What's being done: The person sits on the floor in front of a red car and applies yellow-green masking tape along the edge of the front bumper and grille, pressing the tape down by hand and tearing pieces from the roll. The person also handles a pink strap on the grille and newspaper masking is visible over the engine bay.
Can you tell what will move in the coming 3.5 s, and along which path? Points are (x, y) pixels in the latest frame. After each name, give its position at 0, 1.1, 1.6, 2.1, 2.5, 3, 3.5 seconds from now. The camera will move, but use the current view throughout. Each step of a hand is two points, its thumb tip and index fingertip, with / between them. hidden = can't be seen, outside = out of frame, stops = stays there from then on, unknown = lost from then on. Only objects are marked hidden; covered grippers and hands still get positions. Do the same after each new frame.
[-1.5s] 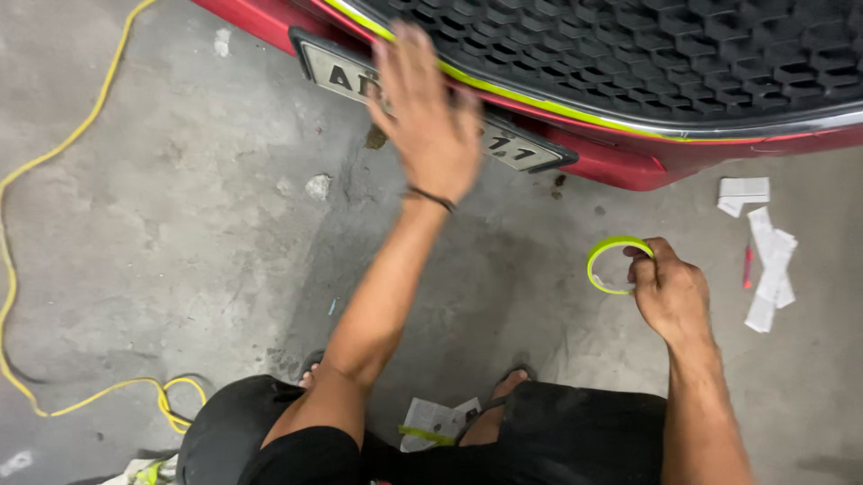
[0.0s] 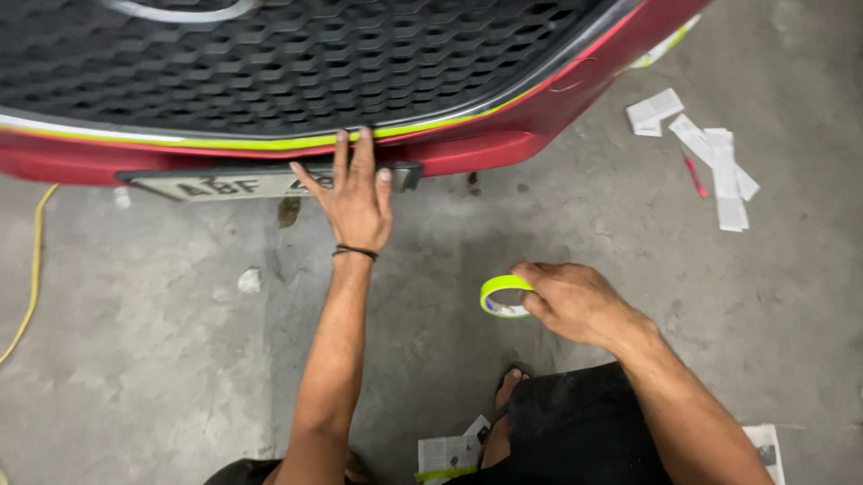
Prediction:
yellow-green masking tape roll: (508, 296) (459, 305) (459, 296) (479, 300) (459, 298) (444, 290) (628, 458)
left hand: (385, 169)/(366, 131) (403, 217)/(385, 163) (379, 217)/(362, 170) (49, 122)/outside (41, 128)/(4, 100) (308, 309)/(259, 280) outside
right hand: (530, 298)/(515, 275) (470, 308)/(468, 295) (470, 297)/(466, 284) (488, 305)/(491, 293) (467, 303)/(463, 287) (446, 300)/(438, 275) outside/(633, 463)

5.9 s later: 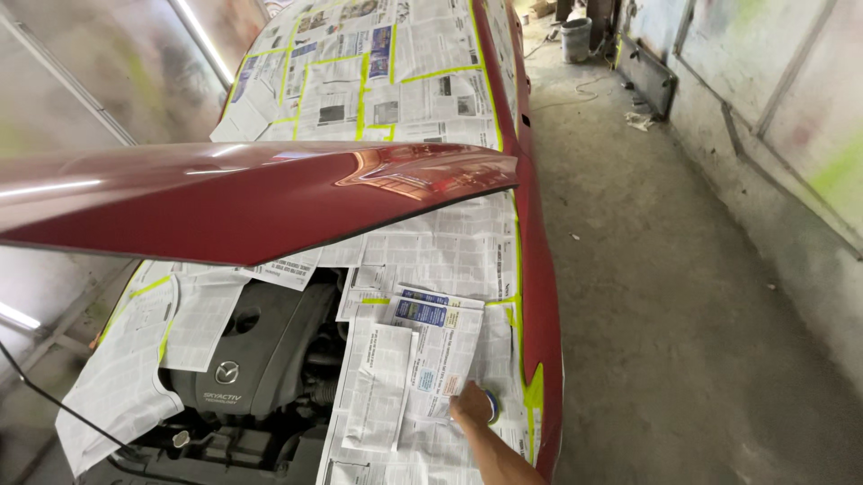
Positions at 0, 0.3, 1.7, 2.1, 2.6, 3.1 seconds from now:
yellow-green masking tape roll: (488, 406) hidden outside outside outside outside
folded newspaper with colour ads: (434, 353) (432, 355) outside outside outside outside
right hand: (448, 392)/(463, 386) (459, 377)/(470, 366) outside outside outside outside

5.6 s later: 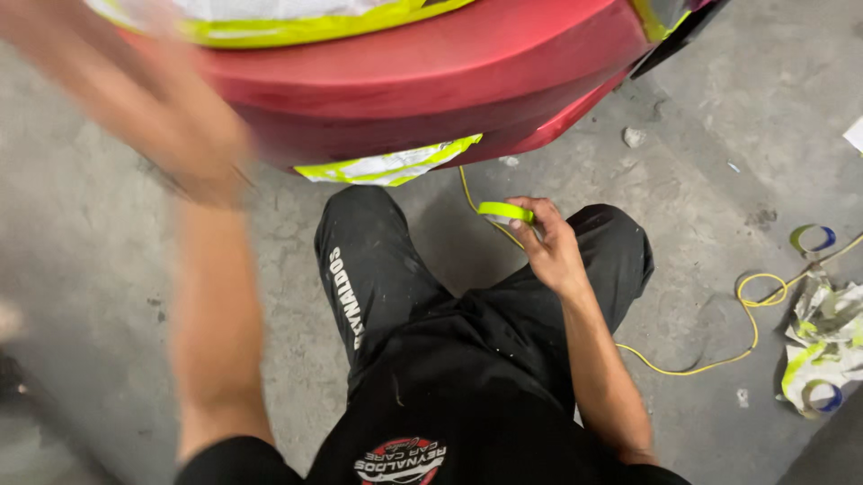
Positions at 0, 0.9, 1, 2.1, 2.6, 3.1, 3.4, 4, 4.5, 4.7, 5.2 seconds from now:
yellow-green masking tape roll: (506, 214) (317, 265) (311, 263) (377, 220) (358, 227) (349, 203) (356, 200) (372, 215) (384, 262) (381, 266) (326, 276)
left hand: (228, 79)/(163, 36) (314, 282)/(319, 279) (307, 276)/(311, 271) (365, 193)/(365, 190) (359, 196)/(360, 201) (368, 187)/(358, 194) (372, 184)/(365, 198) (380, 180)/(378, 195) (382, 240)/(375, 233) (383, 258)/(362, 244) (337, 283)/(304, 264)
right hand: (514, 223)/(512, 203) (487, 143)/(481, 150) (484, 145)/(480, 149) (397, 175)/(403, 175) (393, 179)/(408, 185) (399, 177)/(413, 181) (435, 168)/(442, 169) (437, 187)/(429, 164) (407, 202)/(397, 179) (410, 204)/(399, 183) (376, 206)/(367, 182)

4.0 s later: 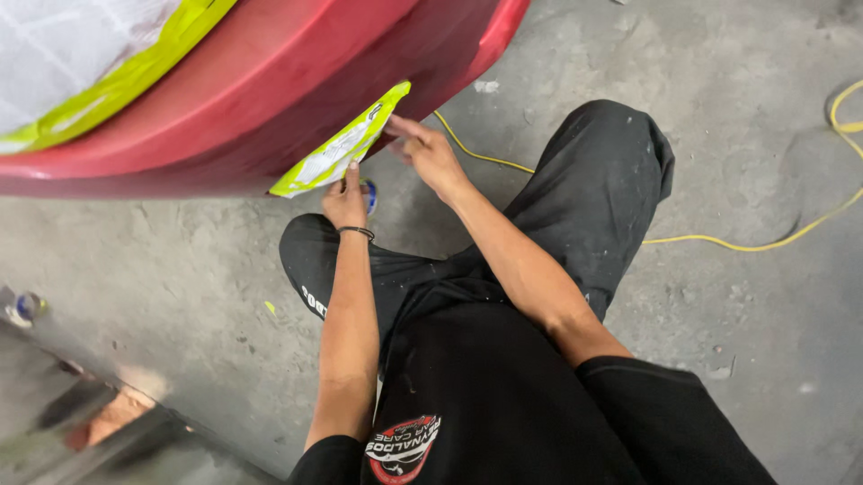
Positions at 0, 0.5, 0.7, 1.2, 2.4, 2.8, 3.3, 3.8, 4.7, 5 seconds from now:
yellow-green masking tape roll: (361, 195) (394, 235) (385, 240) (332, 270) (407, 197) (423, 181) (400, 202) (398, 215) (396, 220) (371, 218)
left hand: (353, 158)/(361, 173) (382, 215)/(376, 211) (382, 233)/(361, 227) (343, 273)/(310, 266) (414, 200)/(397, 183) (442, 205)/(418, 177) (428, 227)/(405, 209) (428, 233)/(400, 212) (415, 239)/(405, 228) (405, 238)/(390, 229)
right hand: (404, 141)/(387, 121) (388, 169)/(370, 149) (395, 169)/(378, 152) (360, 184)/(345, 165) (340, 140)/(344, 114) (424, 208)/(405, 175) (427, 228)/(412, 192) (419, 232)/(405, 210) (415, 219)/(385, 204) (406, 246)/(392, 217)

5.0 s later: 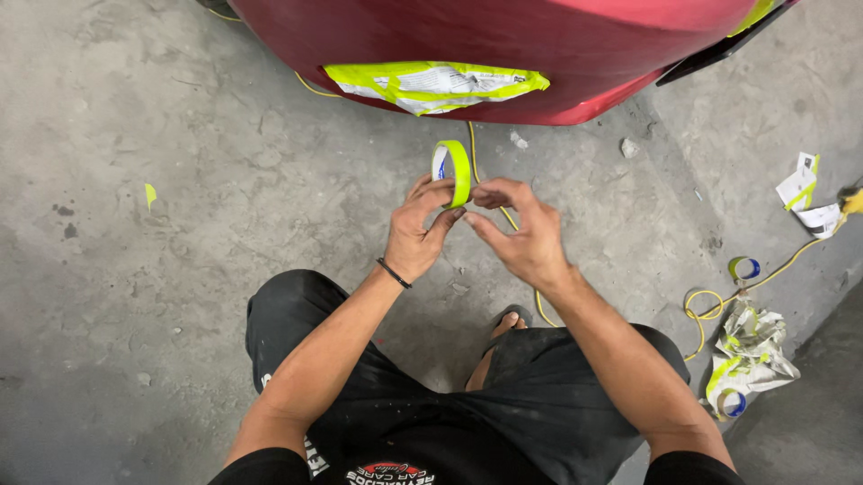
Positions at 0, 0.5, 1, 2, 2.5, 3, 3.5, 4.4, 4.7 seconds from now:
yellow-green masking tape roll: (452, 174) (433, 182) (449, 179) (451, 186) (462, 213) (437, 200) (448, 208) (455, 182) (460, 181)
left hand: (457, 212)/(459, 194) (445, 217)/(444, 203) (438, 214)/(453, 204) (457, 221)/(458, 203) (450, 222)/(450, 207) (451, 228)/(447, 221) (456, 230)/(458, 225) (463, 194)/(460, 190) (459, 188)/(458, 189)
right hand: (469, 218)/(487, 184) (453, 215)/(458, 199) (457, 221)/(477, 199) (462, 207)/(464, 168) (480, 214)/(463, 198) (451, 215)/(456, 190) (459, 219)/(465, 197) (467, 175)/(475, 172) (490, 154)/(503, 145)

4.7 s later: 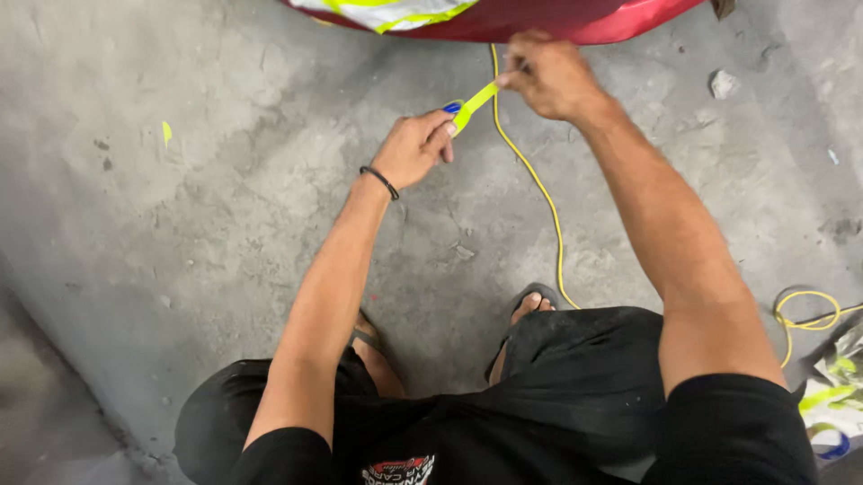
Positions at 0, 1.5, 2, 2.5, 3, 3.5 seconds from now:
yellow-green masking tape roll: (453, 119) (417, 53) (428, 71) (428, 55) (431, 52) (424, 54)
short strip of yellow-green tape: (481, 97) (478, 101) (442, 50) (440, 21) (434, 42) (434, 31)
left hand: (449, 127)/(452, 129) (428, 19)/(411, 58) (422, 32)/(424, 57) (430, 26)/(423, 50) (425, 16)/(417, 49) (423, 28)/(427, 36)
right hand: (499, 83)/(516, 71) (496, 107)/(499, 100) (464, 57)/(468, 51) (465, 36)/(469, 31) (455, 50)/(466, 45) (437, 32)/(437, 20)

